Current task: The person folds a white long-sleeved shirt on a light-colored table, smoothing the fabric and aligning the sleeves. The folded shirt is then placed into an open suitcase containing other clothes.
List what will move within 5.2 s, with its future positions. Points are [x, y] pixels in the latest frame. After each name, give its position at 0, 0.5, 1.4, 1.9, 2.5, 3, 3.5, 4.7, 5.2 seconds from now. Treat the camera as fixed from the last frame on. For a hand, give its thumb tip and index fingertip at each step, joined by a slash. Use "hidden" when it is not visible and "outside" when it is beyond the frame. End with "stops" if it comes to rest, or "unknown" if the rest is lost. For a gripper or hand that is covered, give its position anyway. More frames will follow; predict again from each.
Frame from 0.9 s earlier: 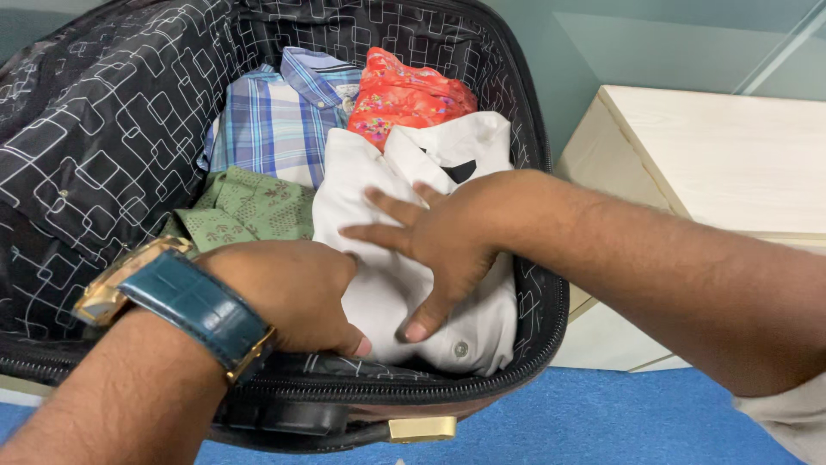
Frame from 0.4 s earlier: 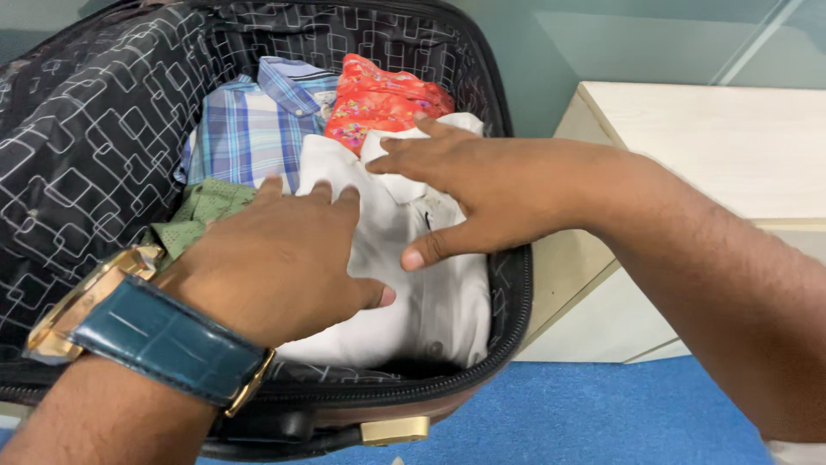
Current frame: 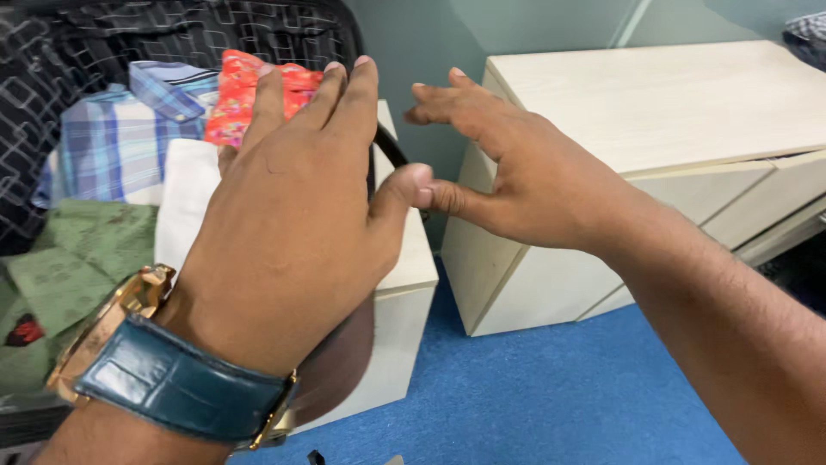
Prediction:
navy and white checkered shirt: [810, 28] [810, 28] [810, 28] [810, 28] [810, 28] outside outside [722, 121] [667, 141]
left hand: [411, 189]/[357, 70] [669, 254]/[696, 119] [718, 167]/[715, 106] [742, 146]/[733, 99] [806, 118]/[767, 87] [819, 124]/[761, 109] [790, 68]/[764, 110] [666, 91]/[630, 99] [587, 122]/[558, 134]
right hand: [424, 208]/[417, 117] [678, 255]/[694, 167] [735, 151]/[743, 109] [760, 120]/[748, 103] [813, 101]/[811, 82] outside outside/[825, 92] [777, 87]/[760, 99] [754, 103]/[744, 119]

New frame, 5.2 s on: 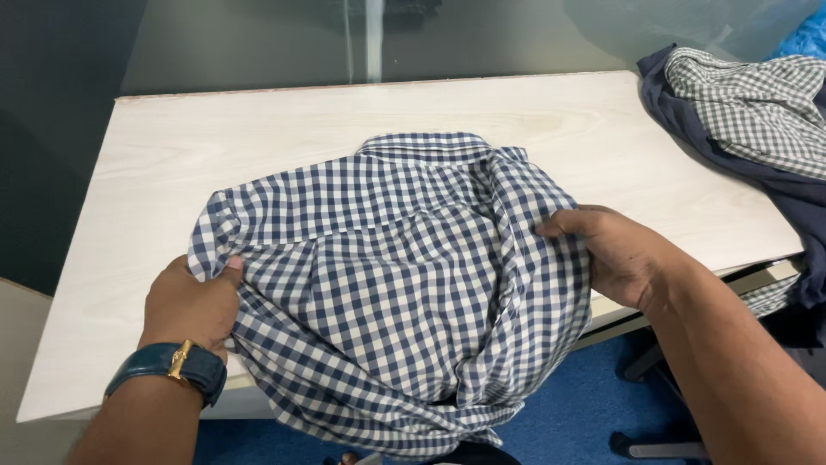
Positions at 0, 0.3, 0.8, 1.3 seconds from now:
navy and white checkered shirt: [394, 284] [383, 298] [380, 236] [463, 300]
left hand: [240, 257]/[212, 264] [247, 265]/[215, 266] [366, 207]/[409, 230] [350, 298]/[380, 286]
right hand: [542, 228]/[562, 224] [536, 211]/[565, 223] [391, 351]/[385, 304] [475, 326]/[445, 257]

